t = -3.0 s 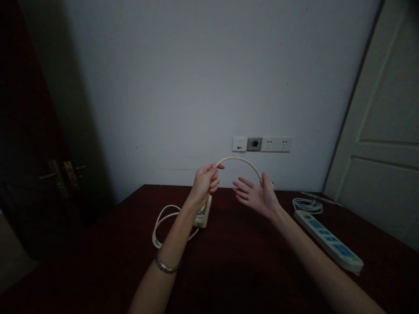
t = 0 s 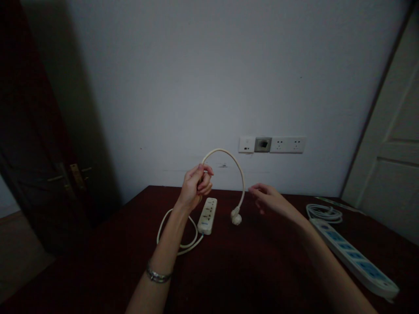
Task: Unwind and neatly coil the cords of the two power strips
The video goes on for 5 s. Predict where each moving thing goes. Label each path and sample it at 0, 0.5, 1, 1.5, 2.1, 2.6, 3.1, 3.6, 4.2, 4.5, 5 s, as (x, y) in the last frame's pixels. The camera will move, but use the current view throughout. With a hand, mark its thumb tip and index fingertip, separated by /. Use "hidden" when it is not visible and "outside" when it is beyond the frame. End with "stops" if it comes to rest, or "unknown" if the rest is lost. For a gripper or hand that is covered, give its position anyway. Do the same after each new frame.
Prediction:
left hand: (203, 165)/(212, 174) (223, 214)/(229, 225) (201, 226)/(197, 224) (221, 199)/(218, 203) (233, 212)/(229, 214) (233, 213)/(240, 209) (230, 198)/(232, 196) (218, 183)/(216, 179) (235, 193)/(237, 186) (236, 196)/(238, 189) (245, 217)/(255, 217)
right hand: (247, 189)/(247, 195) (262, 187)/(262, 179) (276, 176)/(269, 175) (248, 191)/(245, 200) (239, 209)/(255, 224) (238, 200)/(243, 213) (250, 189)/(247, 190) (213, 212)/(214, 231) (250, 184)/(242, 187) (262, 178)/(256, 180) (264, 177)/(259, 182)

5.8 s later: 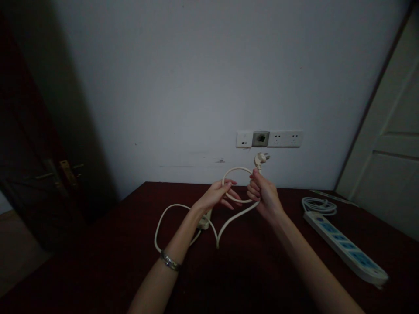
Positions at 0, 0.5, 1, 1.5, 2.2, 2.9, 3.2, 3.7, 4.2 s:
left hand: (233, 182)/(236, 184) (236, 191)/(234, 186) (234, 222)/(232, 228) (206, 213)/(206, 218) (229, 174)/(233, 170) (230, 182)/(233, 182) (227, 179)/(240, 182) (234, 176)/(236, 172) (231, 178)/(235, 176)
right hand: (254, 170)/(253, 180) (256, 170)/(258, 183) (294, 162)/(295, 172) (282, 162)/(281, 171) (252, 171)/(250, 182) (253, 168)/(246, 176) (264, 164)/(258, 172) (259, 170)/(256, 176) (256, 167)/(246, 162)

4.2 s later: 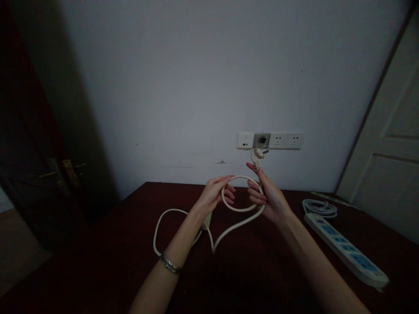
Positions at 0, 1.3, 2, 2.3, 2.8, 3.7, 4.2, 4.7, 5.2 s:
left hand: (232, 179)/(235, 177) (243, 203)/(255, 203) (233, 208)/(247, 200) (221, 235)/(229, 240) (214, 204)/(207, 208) (195, 189)/(188, 196) (208, 220)/(211, 215) (230, 229)/(232, 235) (236, 224)/(236, 225)
right hand: (256, 169)/(247, 164) (260, 174)/(257, 180) (250, 174)/(251, 178) (266, 169)/(267, 173) (287, 165)/(288, 169) (282, 169)/(282, 170) (278, 168)/(278, 170) (289, 165)/(291, 169) (308, 166)/(313, 170)

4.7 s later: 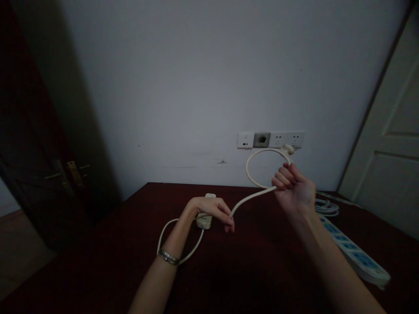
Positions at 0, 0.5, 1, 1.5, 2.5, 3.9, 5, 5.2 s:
small white power strip with cord: (206, 215) (207, 214) (206, 214) (207, 211) (208, 205) (213, 211) (213, 206) (215, 212)
left hand: (231, 227)/(233, 233) (237, 221)/(237, 222) (229, 189)/(226, 198) (215, 180)/(213, 188) (240, 230)/(238, 237) (209, 167)/(208, 174) (245, 199)/(247, 199) (227, 180)/(215, 168)
right hand: (288, 164)/(291, 167) (308, 164)/(312, 167) (311, 163)/(316, 165) (277, 168)/(279, 170) (295, 165)/(297, 166) (242, 183)/(248, 186) (254, 170)/(254, 177) (258, 169)/(256, 176)

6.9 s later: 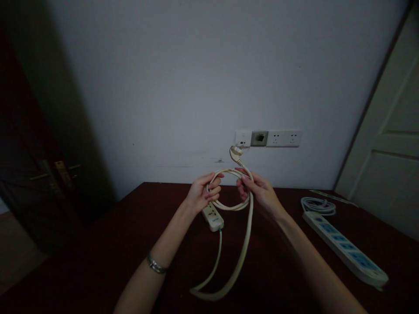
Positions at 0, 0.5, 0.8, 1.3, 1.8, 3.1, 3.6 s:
small white power strip with cord: (212, 215) (212, 216) (213, 216) (214, 217) (213, 210) (211, 205) (213, 204)
left hand: (216, 175)/(223, 178) (218, 171)/(216, 180) (220, 171)/(220, 179) (233, 188)/(238, 210) (242, 262)/(239, 274) (224, 182)/(227, 187) (227, 184)/(226, 189)
right hand: (241, 177)/(236, 172) (236, 181)/(232, 187) (240, 178)/(238, 185) (266, 164)/(267, 171) (302, 160)/(310, 160) (228, 187)/(229, 199) (225, 188)/(226, 197)

